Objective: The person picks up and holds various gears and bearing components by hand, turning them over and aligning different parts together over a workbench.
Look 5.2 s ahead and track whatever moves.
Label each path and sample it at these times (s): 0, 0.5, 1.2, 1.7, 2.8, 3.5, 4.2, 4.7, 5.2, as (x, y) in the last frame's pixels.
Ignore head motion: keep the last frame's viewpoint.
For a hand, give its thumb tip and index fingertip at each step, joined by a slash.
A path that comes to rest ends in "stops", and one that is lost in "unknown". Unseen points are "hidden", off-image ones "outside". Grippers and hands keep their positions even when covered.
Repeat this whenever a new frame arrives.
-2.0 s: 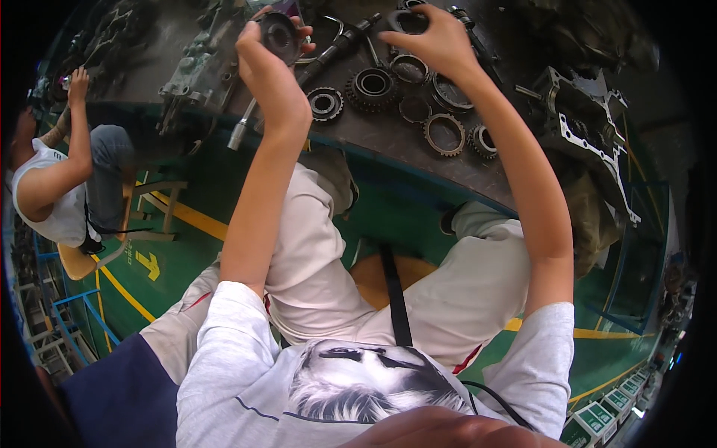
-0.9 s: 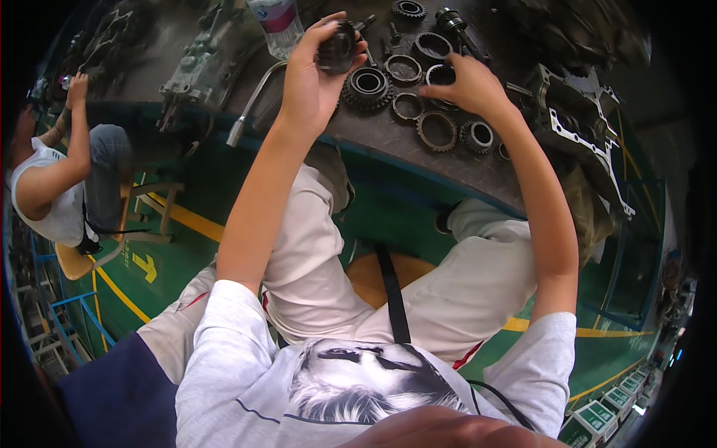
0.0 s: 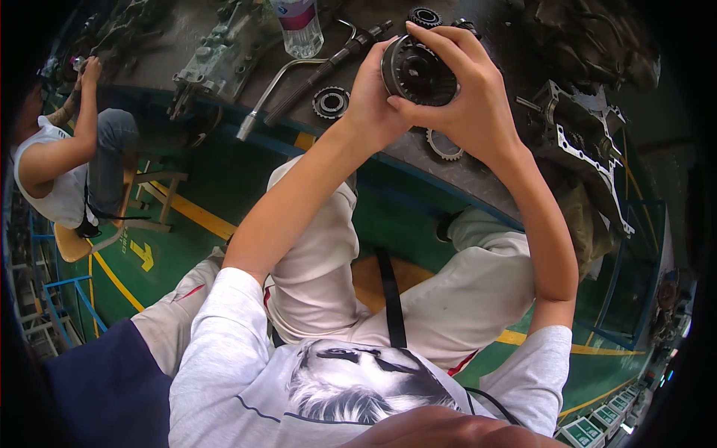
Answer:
steel synchronizer hub with splined bore: (417, 71) (432, 96) (446, 110) (447, 110) (446, 116) (445, 114) (419, 92) (361, 60) (318, 46)
large internally toothed synchronizer sleeve: (421, 73) (435, 95) (447, 112) (450, 114) (448, 118) (444, 115) (417, 94) (361, 62) (318, 48)
left hand: (388, 42)/(424, 40) (407, 59)/(444, 64) (416, 67)/(455, 77) (417, 62)/(453, 75) (421, 67)/(454, 76) (411, 70)/(452, 75) (388, 53)/(451, 70) (330, 34)/(386, 34) (282, 33)/(340, 14)
right hand: (409, 99)/(410, 25) (415, 130)/(441, 45) (421, 145)/(460, 58) (425, 147)/(465, 61) (428, 157)/(456, 63) (435, 157)/(448, 67) (526, 68)/(532, 44) (483, 154)/(492, 124) (452, 77)/(460, 59)

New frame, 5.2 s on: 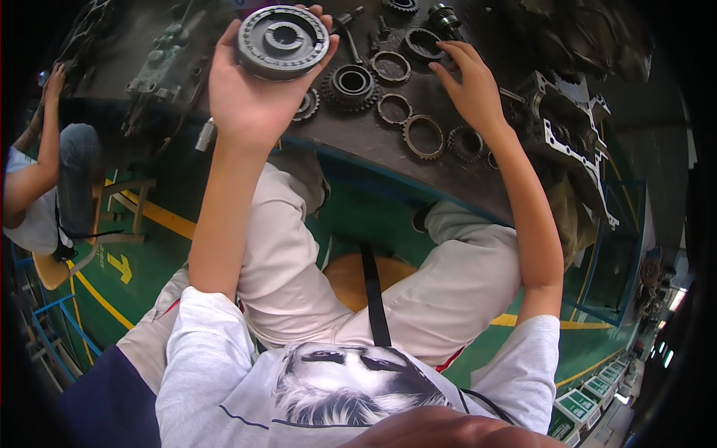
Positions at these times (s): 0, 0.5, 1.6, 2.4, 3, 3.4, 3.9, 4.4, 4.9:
steel synchronizer hub with splined bore: (282, 40) (345, 58) (242, 37) (250, 45) (290, 55) (320, 71) (369, 106) (381, 96) (394, 94)
large internally toothed synchronizer sleeve: (282, 43) (344, 59) (243, 39) (250, 47) (289, 57) (318, 73) (365, 108) (375, 98) (388, 97)
dark splined steel ring: (425, 44) (398, 20) (438, 64) stops
large helical gear with bearing: (351, 86) (351, 86) (351, 86) (351, 86) (358, 87) (391, 73) (395, 98) (402, 94) (417, 83)
left hand: (241, 28)/(307, 2) (311, 32)/(362, 21) (201, 34)/outside (210, 43)/(262, 6) (254, 38)/(306, 22) (290, 45)/(336, 42) (356, 73)/(401, 79) (367, 61)/(405, 61) (382, 59)/(414, 56)
right hand: (432, 68)/(440, 48) (407, 63)/(411, 48) (433, 81)/(438, 73) (348, 95)/(370, 67) (352, 112)/(373, 66) (385, 102)/(403, 43) (392, 126)/(397, 58) (396, 127)/(397, 50) (393, 93)/(413, 35)

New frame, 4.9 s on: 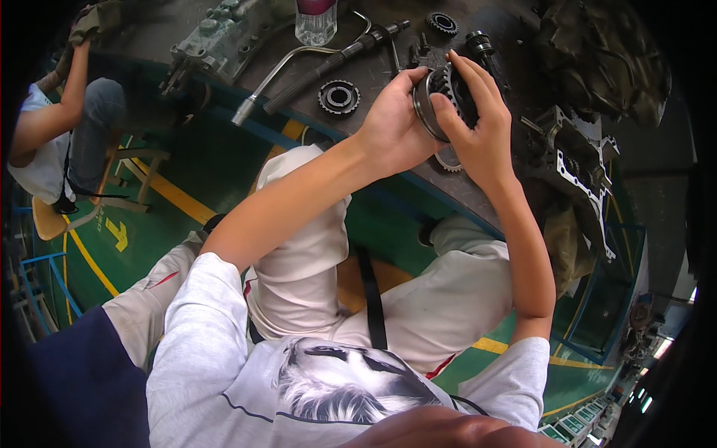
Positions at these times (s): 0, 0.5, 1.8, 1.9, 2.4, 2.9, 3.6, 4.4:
steel synchronizer hub with splined bore: (431, 105) (426, 103) (279, 30) (282, 30) (284, 32) (285, 37) (297, 38) (324, 41)
large internally toothed synchronizer sleeve: (426, 106) (421, 104) (278, 33) (282, 33) (284, 35) (285, 39) (296, 40) (324, 43)
large helical gear with bearing: (454, 99) (448, 102) (396, 102) (396, 98) (382, 109) (386, 120) (383, 133) (368, 114)
left hand: (426, 72)/(456, 75) (416, 67)/(450, 70) (244, 23)/outside (247, 24)/outside (252, 24)/outside (255, 29)/(309, 5) (264, 29)/(316, 6) (286, 31)/(338, 10)
right hand: (431, 104)/(456, 56) (438, 139)/(458, 63) (385, 130)/(406, 69) (392, 122)/(409, 70) (378, 137)/(397, 84) (378, 148)/(401, 95) (368, 151)/(382, 116) (366, 141)/(381, 90)

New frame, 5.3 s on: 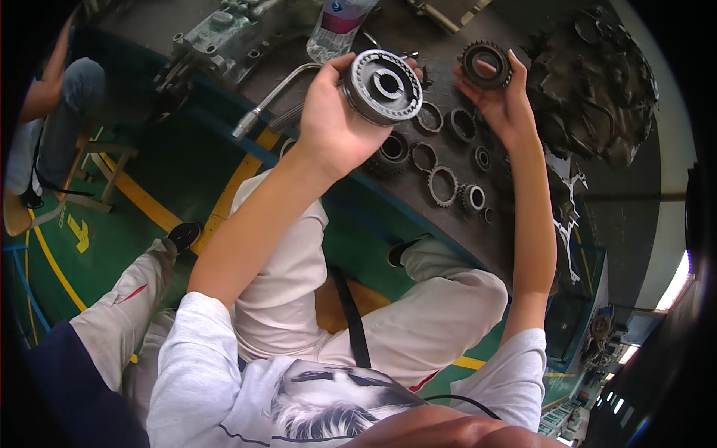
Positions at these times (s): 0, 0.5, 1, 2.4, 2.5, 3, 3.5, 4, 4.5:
steel synchronizer hub with splined bore: (385, 85) (437, 149) (433, 150) (406, 115) (407, 116) (413, 121) (424, 131) (442, 149) (450, 151)
large internally toothed synchronizer sleeve: (383, 87) (431, 151) (428, 150) (403, 116) (404, 117) (410, 123) (422, 133) (439, 150) (446, 152)
small helical gear with toothed rim: (485, 65) (464, 149) (462, 148) (464, 156) (467, 157) (471, 162) (471, 162) hidden hidden
brass synchronizer ring: (443, 186) (443, 186) (443, 186) (443, 186) (443, 186) (444, 182) (491, 142) (456, 154) (462, 157)
left hand: (354, 58)/(400, 55) (426, 113)/(461, 120) (427, 113)/(458, 121) (383, 83)/(425, 87) (385, 86)/(426, 88) (391, 91)/(432, 94) (399, 97)/(444, 103) (421, 115)/(457, 122) (420, 114)/(454, 119)
right hand: (501, 52)/(471, 58) (444, 168)/(479, 115) (441, 172)/(476, 120) (448, 164)/(471, 138) (449, 168)/(472, 139) (439, 199)/(450, 176) (480, 168)/(485, 159) (442, 179)/(453, 160) (439, 181)/(461, 133)

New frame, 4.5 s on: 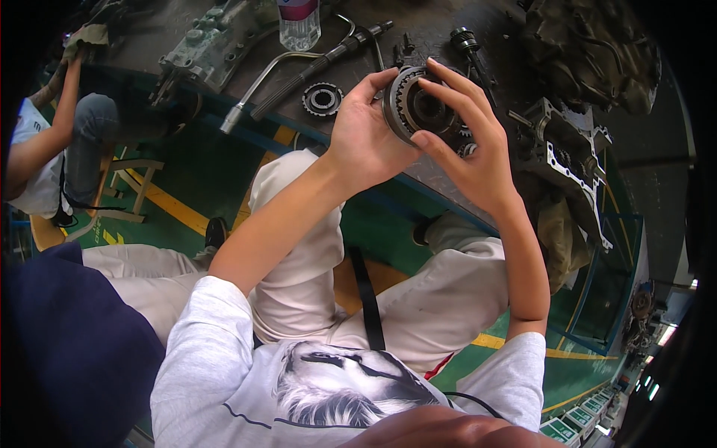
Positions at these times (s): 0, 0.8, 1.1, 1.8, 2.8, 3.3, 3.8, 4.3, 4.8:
steel synchronizer hub with splined bore: (421, 105) (426, 115) (427, 117) (387, 90) (414, 120) (412, 118) (413, 113) (395, 90) (437, 95)
large internally toothed synchronizer sleeve: (418, 106) (425, 115) (426, 118) (385, 92) (410, 121) (407, 119) (412, 119) (393, 86) (436, 99)
small helical gear with toothed rim: hidden hidden hidden (458, 115) (441, 116) (437, 114) (422, 101) (404, 102) (429, 124)
brass synchronizer ring: (427, 105) (429, 112) (431, 114) (392, 89) hidden hidden hidden hidden hidden
left hand: (387, 76)/(417, 71) (388, 72)/(431, 75) (390, 76)/(435, 76) (357, 60)/(401, 49) (404, 84)/(441, 85) (399, 83)/(437, 82) (409, 76)/(427, 73) (412, 103)/(415, 52) (434, 156)/(456, 79)
right hand: (415, 138)/(425, 83) (417, 138)/(440, 71) (413, 137)/(446, 68) (446, 132)/(459, 98) (425, 146)/(439, 83) (427, 145)/(440, 84) (465, 85)/(453, 83) (420, 110)/(395, 117) (438, 147)/(450, 94)

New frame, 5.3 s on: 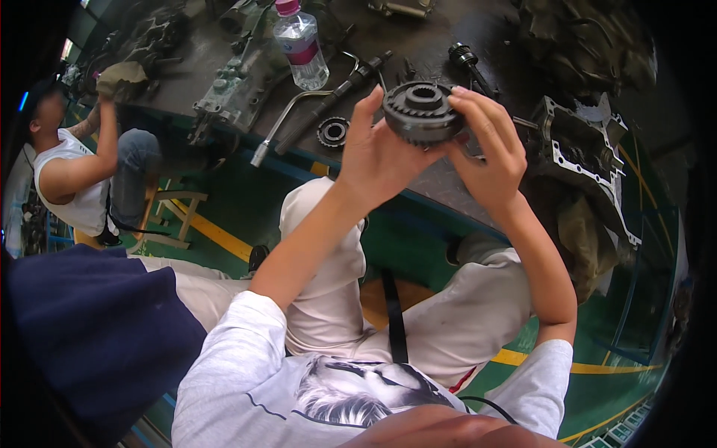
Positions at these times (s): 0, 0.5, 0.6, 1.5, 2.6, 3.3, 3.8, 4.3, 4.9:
steel synchronizer hub with splined bore: (423, 105) (398, 119) (397, 119) (396, 129) (393, 126) (385, 125) (396, 131) (405, 128) (386, 117)
large internally toothed synchronizer sleeve: (423, 115) (398, 127) (397, 127) (396, 132) (391, 129) (385, 128) (395, 135) (404, 133) (386, 122)
left hand: (377, 90)/(431, 97) (363, 91)/(407, 92) (359, 92)/(404, 92) (375, 103)/(401, 96) (378, 115)/(393, 88) (367, 108)/(396, 86) (381, 115)/(408, 94) (383, 104)/(418, 109) (361, 100)/(395, 102)
right hand: (449, 137)/(450, 101) (426, 151)/(418, 117) (425, 152)/(415, 117) (404, 164)/(413, 95) (415, 133)/(405, 139) (416, 135)/(406, 143) (415, 130)/(399, 140) (419, 130)/(405, 142) (401, 130)/(397, 134)

